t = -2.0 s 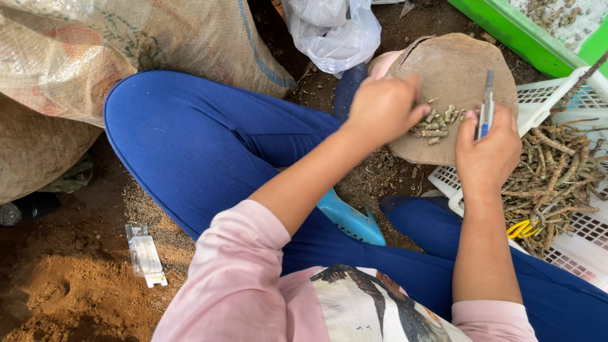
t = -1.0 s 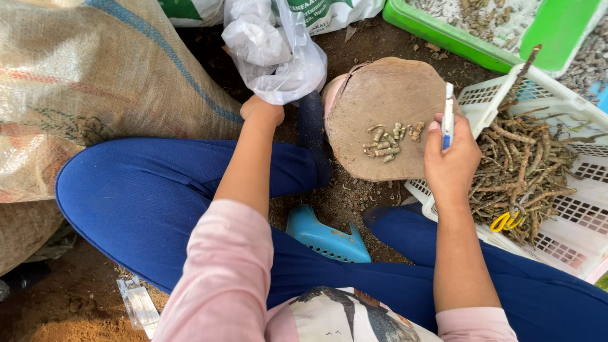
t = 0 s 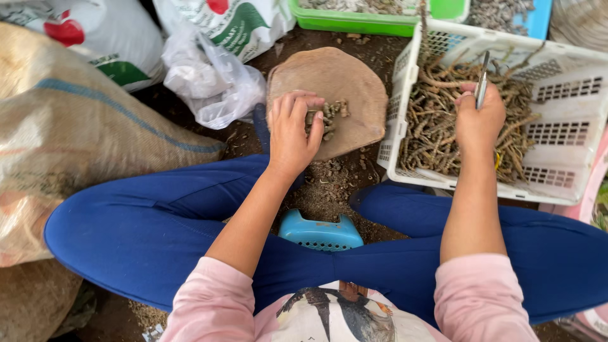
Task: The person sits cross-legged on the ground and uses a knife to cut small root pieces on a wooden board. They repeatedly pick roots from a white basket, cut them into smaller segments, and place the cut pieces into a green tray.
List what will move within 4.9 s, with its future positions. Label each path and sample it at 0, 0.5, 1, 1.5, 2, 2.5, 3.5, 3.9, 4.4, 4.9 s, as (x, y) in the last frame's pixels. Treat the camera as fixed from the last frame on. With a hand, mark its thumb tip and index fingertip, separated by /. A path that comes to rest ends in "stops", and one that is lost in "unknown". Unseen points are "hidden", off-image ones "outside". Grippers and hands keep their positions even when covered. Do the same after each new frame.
utility knife with blue and silver handle: (482, 83) (433, 91) (485, 79) (356, 129) (316, 151) (328, 150) (317, 144) (335, 135) (347, 136) (328, 147)
long bent brown root: (424, 38) (424, 38) (467, 47) (265, 111) (221, 119) (250, 131) (268, 137) (280, 123) (274, 126) (285, 144)
left hand: (318, 116)/(318, 104) (365, 151)/(373, 145) (378, 146)/(384, 140) (264, 118)/(272, 113) (222, 119)/(229, 113) (253, 130)/(258, 127) (283, 142)/(271, 129) (276, 129)/(263, 120) (266, 133)/(255, 127) (285, 142)/(276, 140)
right hand: (462, 86)/(458, 79) (428, 88)/(434, 63) (452, 77)/(457, 72) (340, 144)/(348, 124) (314, 159)/(322, 145) (328, 163)/(332, 143) (321, 155)/(317, 135) (334, 147)/(340, 127) (343, 150)/(354, 126) (329, 159)/(328, 138)

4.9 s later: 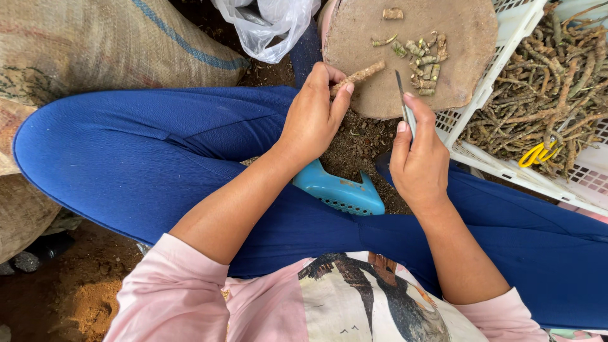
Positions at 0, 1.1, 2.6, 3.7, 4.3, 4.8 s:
utility knife with blue and silver handle: (407, 107) (380, 100) (365, 106) (384, 105) (360, 108) (354, 107)
long bent brown root: (342, 86) (330, 83) (333, 83) (330, 89) (334, 84) (334, 84)
left hand: (350, 86)/(337, 80) (343, 78)/(325, 71) (341, 78)/(325, 73) (339, 88)/(330, 75) (339, 85)/(328, 79) (339, 84)/(326, 80)
right hand: (402, 123)/(412, 96) (381, 116)/(383, 88) (368, 124)/(368, 98) (384, 121)/(388, 94) (363, 120)/(360, 95) (358, 119)/(354, 91)

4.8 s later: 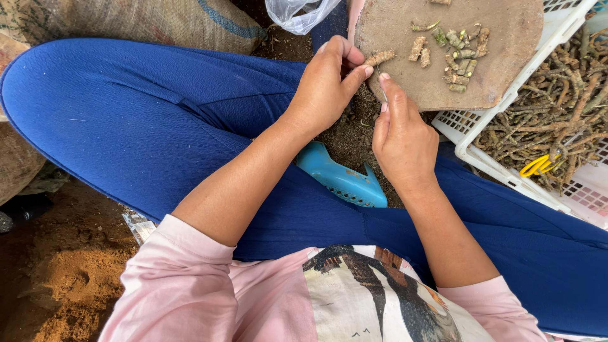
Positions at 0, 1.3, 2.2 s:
utility knife with blue and silver handle: (384, 93) (404, 94) (386, 95)
long bent brown root: (364, 66) (359, 86) (355, 95)
left hand: (369, 67)/(355, 61) (367, 80)/(359, 66) (365, 78)/(352, 80)
right hand: (384, 106)/(387, 76) (403, 111)/(411, 82) (388, 109)/(391, 78)

